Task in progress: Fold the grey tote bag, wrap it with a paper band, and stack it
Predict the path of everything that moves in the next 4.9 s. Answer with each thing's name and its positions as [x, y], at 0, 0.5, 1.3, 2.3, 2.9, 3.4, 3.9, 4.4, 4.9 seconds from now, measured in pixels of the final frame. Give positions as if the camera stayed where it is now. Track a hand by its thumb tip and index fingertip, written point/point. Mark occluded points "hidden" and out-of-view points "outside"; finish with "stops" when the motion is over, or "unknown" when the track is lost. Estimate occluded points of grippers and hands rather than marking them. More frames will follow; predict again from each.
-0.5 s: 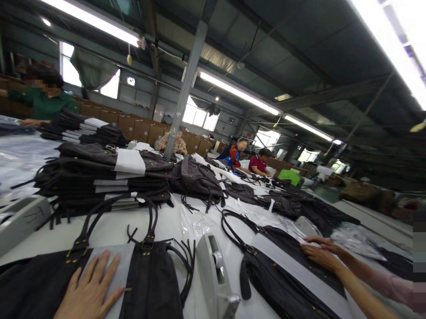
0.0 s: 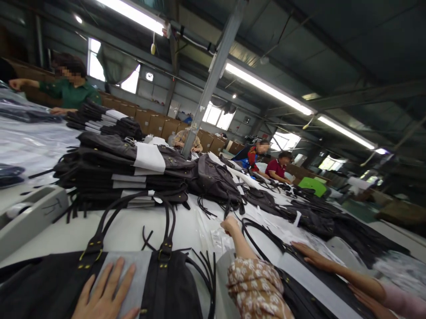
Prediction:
white barcode hang tag: [220, 239] [216, 231] outside outside outside [99, 314] outside outside [41, 282]
left hand: [135, 304]/[132, 269] [136, 298]/[135, 264] [105, 296]/[125, 268] [102, 290]/[99, 307] [66, 223]/[76, 223] [94, 237]/[90, 244] [80, 240]/[94, 235] [77, 248]/[76, 252] [79, 232]/[78, 237]
right hand: [220, 218]/[223, 222] [213, 211]/[215, 213] [119, 281]/[133, 282] [90, 307]/[100, 284] [55, 267]/[67, 268] [100, 250]/[97, 260] [93, 245]/[89, 252] [89, 246]/[84, 252] [84, 242]/[83, 239]

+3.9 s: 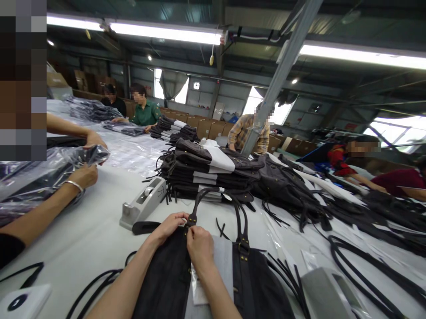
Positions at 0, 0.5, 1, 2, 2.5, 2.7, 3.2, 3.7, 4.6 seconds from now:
white barcode hang tag: [198, 288] [196, 287] [173, 246] [184, 249] [187, 247] [189, 245] [184, 234] [195, 219] [185, 229]
left hand: [186, 224]/[192, 222] [183, 229]/[183, 232] [189, 217]/[186, 221] [190, 224]/[188, 228] [188, 218]/[186, 220] [187, 216]/[185, 215] [184, 215]/[175, 211] [190, 213]/[187, 215] [186, 230]/[194, 221]
right hand: [193, 230]/[189, 234] [190, 229]/[186, 233] [189, 226]/[186, 223] [192, 226]/[189, 228] [194, 223]/[191, 227] [193, 238]/[188, 230] [193, 238]/[187, 236] [205, 216]/[203, 214] [192, 224]/[187, 225]

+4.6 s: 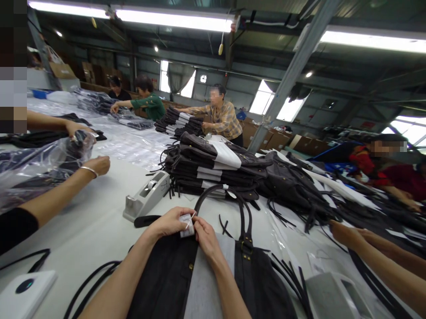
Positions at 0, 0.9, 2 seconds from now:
white barcode hang tag: [187, 225] [165, 195] [172, 232]
left hand: [188, 226]/[197, 217] [167, 192]/[163, 181] [179, 214]/[180, 212]
right hand: [195, 221]/[189, 221] [204, 220]/[202, 213] [196, 224]/[195, 217]

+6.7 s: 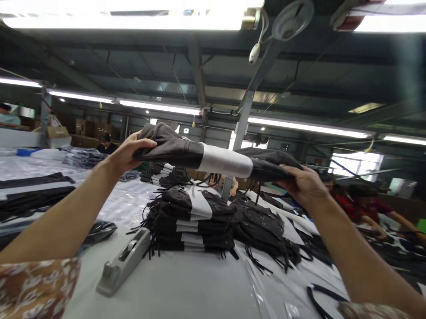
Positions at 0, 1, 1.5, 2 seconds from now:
dark grey tote bag with white paper band: [223, 160] [200, 202] stops
left hand: [157, 143]/[160, 136] [171, 195]/[163, 193] [180, 228]/[176, 213] outside

